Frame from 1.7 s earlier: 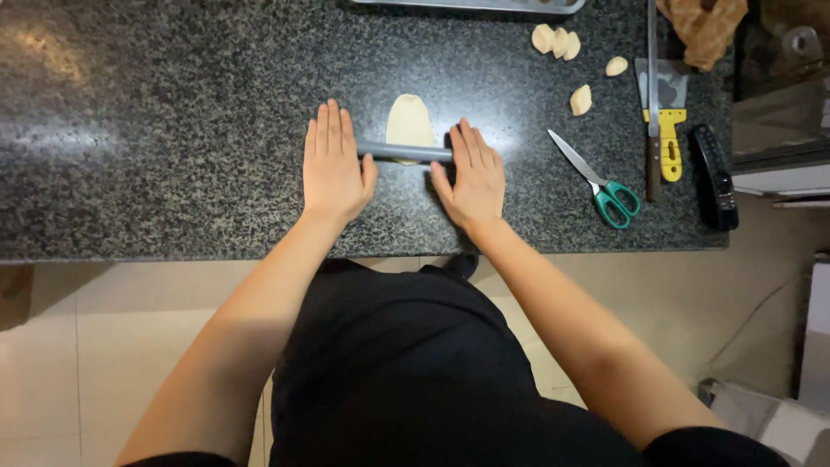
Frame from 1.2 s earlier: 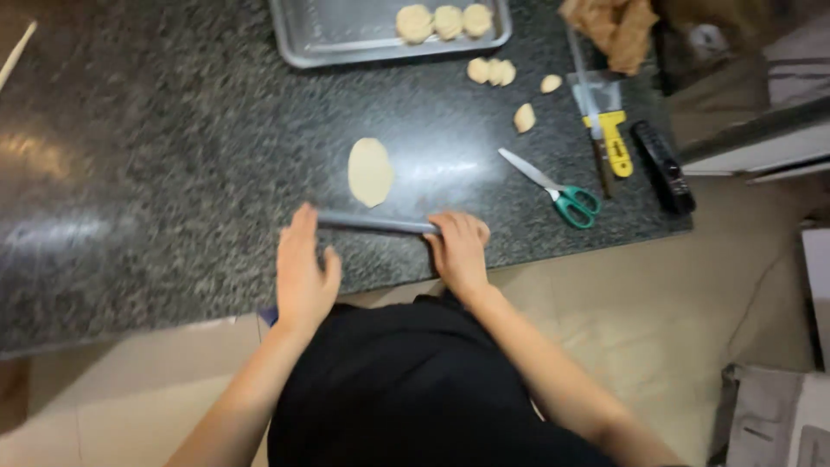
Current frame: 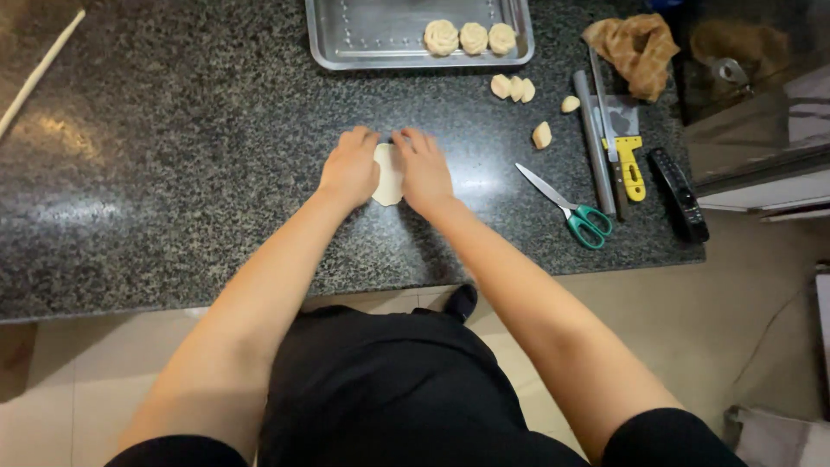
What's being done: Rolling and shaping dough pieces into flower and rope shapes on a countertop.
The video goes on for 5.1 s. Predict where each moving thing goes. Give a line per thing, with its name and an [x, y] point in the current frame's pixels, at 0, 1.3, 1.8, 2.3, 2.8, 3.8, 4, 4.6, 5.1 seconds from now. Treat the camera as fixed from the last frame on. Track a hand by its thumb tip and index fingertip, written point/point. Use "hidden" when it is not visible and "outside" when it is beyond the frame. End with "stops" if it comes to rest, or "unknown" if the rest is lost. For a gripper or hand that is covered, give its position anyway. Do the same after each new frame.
left hand: [370, 162]/[377, 136] [375, 166]/[377, 136] [378, 183]/[381, 157] [383, 161]/[383, 153] [382, 188]/[388, 155] [379, 192]/[386, 162] [384, 198]/[388, 173] [381, 195]/[388, 170] [382, 193]/[386, 181]
right hand: [411, 166]/[396, 132] [400, 164]/[390, 133] [402, 187]/[391, 154] [408, 167]/[397, 150] [404, 192]/[394, 157] [403, 193]/[394, 160] [399, 200]/[391, 172] [403, 196]/[393, 168] [403, 189]/[393, 175]

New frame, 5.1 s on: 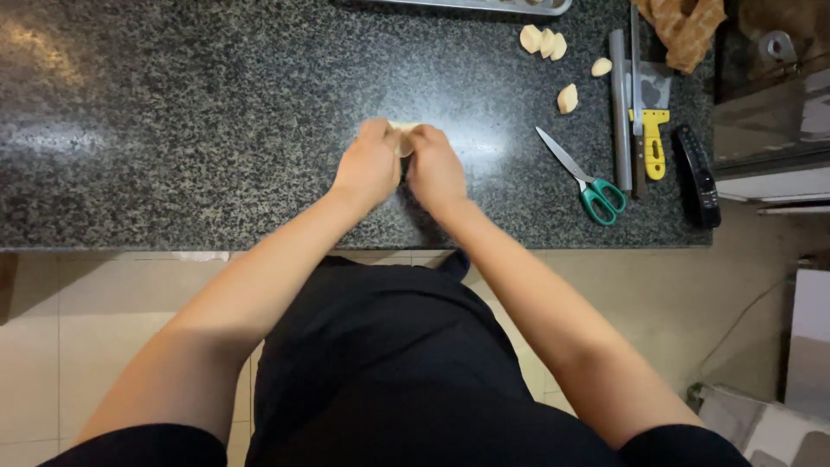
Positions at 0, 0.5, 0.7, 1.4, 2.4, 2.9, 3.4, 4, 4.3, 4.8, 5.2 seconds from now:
pale dough piece: [403, 136] [401, 130] [396, 130] [397, 139] [398, 148] [393, 156] [395, 168] [398, 180] [402, 182] [407, 184] [411, 126]
left hand: [391, 155]/[396, 142] [393, 167]/[401, 136] [393, 166]/[397, 134] [392, 174]/[397, 146] [384, 185]/[395, 155] [380, 122]/[382, 104] [406, 197]/[382, 148] [404, 214]/[389, 160] [403, 113]/[375, 69] [415, 206]/[395, 164] [410, 69]/[372, 22]
right hand: [414, 153]/[404, 137] [408, 168]/[405, 135] [408, 165]/[401, 136] [411, 176]/[404, 148] [411, 186]/[404, 155] [403, 137]/[398, 113] [388, 193]/[401, 152] [389, 198]/[396, 162] [394, 107]/[432, 75] [409, 199]/[434, 164] [440, 64]/[487, 37]

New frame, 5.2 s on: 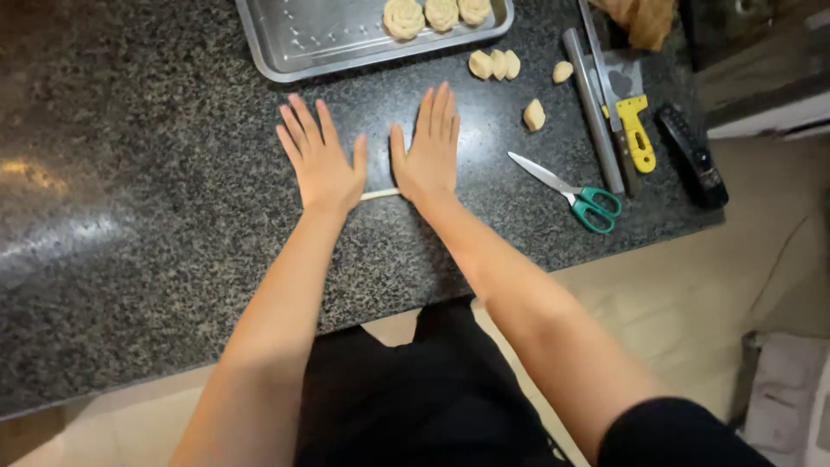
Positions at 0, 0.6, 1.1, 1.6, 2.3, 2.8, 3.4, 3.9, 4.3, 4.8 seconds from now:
pale dough piece: [380, 193] [397, 195] [405, 235] [405, 211] [404, 205] [409, 248] [382, 224] [381, 228] [381, 226] [387, 223]
left hand: [365, 140]/[316, 105] [351, 143]/[282, 126] [364, 231]/[302, 215] [357, 188]/[287, 149] [331, 174]/[274, 137] [336, 280]/[328, 261] [289, 251]/[284, 251] [277, 240]/[279, 228] [343, 205]/[331, 183] [330, 249]/[325, 241]
right hand: [393, 127]/[434, 88] [432, 138]/[479, 105] [446, 221]/[487, 187] [445, 178]/[493, 125] [478, 153]/[517, 119] [482, 249]/[485, 223] [477, 209]/[479, 203] [462, 221]/[471, 179] [473, 178]/[473, 170] [458, 201]/[459, 192]

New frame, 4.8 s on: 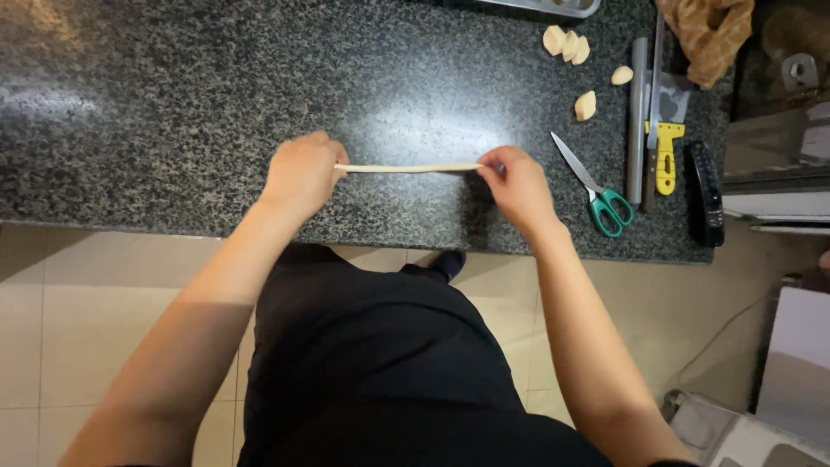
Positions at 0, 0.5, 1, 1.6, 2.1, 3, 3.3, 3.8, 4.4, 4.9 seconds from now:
pale dough piece: [409, 169] [411, 164] [407, 167] [403, 190] [406, 189] [425, 155] [414, 205] [417, 187] [420, 165] [416, 191]
left hand: [345, 176]/[341, 167] [331, 161]/[336, 152] [364, 77]/[354, 52] [399, 168]/[376, 109] [385, 166]/[358, 103] [363, 81]/[321, 25] [363, 196]/[341, 144] [353, 141]/[326, 90] [337, 90]/[306, 41] [342, 137]/[321, 81]
right hand: [481, 171]/[485, 162] [493, 183]/[491, 174] [515, 108]/[520, 99] [440, 161]/[480, 131] [447, 180]/[483, 144] [517, 117]/[561, 91] [480, 211]/[510, 181] [495, 178]/[532, 148] [527, 141]/[578, 117] [508, 173]/[556, 148]

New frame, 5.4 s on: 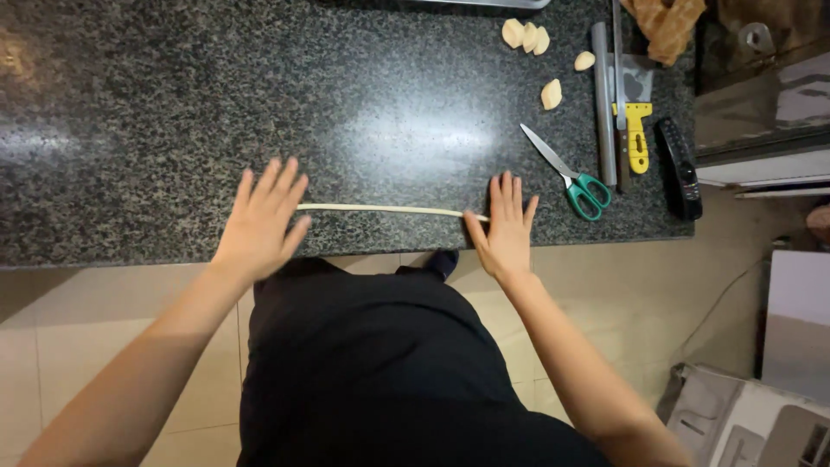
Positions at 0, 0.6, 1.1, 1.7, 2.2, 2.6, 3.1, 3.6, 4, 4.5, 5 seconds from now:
pale dough piece: [386, 209] [391, 212] [359, 157] [348, 161] [358, 162] [355, 173] [354, 180] [353, 205] [352, 196] [352, 171] [355, 162]
left hand: [307, 220]/[302, 176] [286, 215]/[282, 207] [226, 160]/[215, 150] [197, 157]/[204, 121] [355, 124]/[331, 77] [329, 134]/[307, 81] [285, 143]/[259, 96] [265, 168]/[240, 125] [251, 167]/[222, 119] [225, 102]/[176, 53] [211, 73]/[146, 28]
right hand: [467, 215]/[498, 178] [499, 224]/[503, 219] [490, 174]/[495, 167] [496, 172]/[500, 146] [371, 112]/[392, 75] [387, 128]/[423, 85] [421, 147]/[453, 111] [437, 179]/[467, 148] [450, 176]/[478, 140] [469, 136]/[504, 102] [497, 111]/[534, 87]

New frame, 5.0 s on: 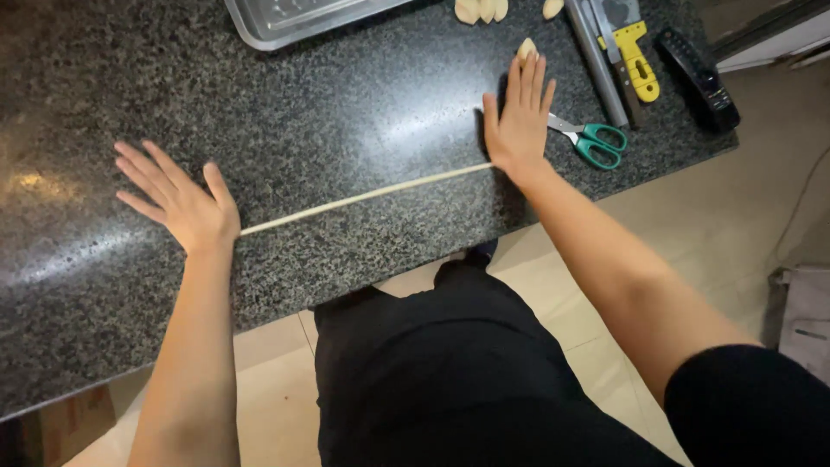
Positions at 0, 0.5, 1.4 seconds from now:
pale dough piece: [366, 196] [374, 219] [380, 227]
left hand: [211, 166]/[145, 149] [228, 198]/[165, 180] [234, 281]/[224, 264]
right hand: [487, 96]/[519, 57] [489, 141]/[521, 98] [520, 192]/[518, 174]

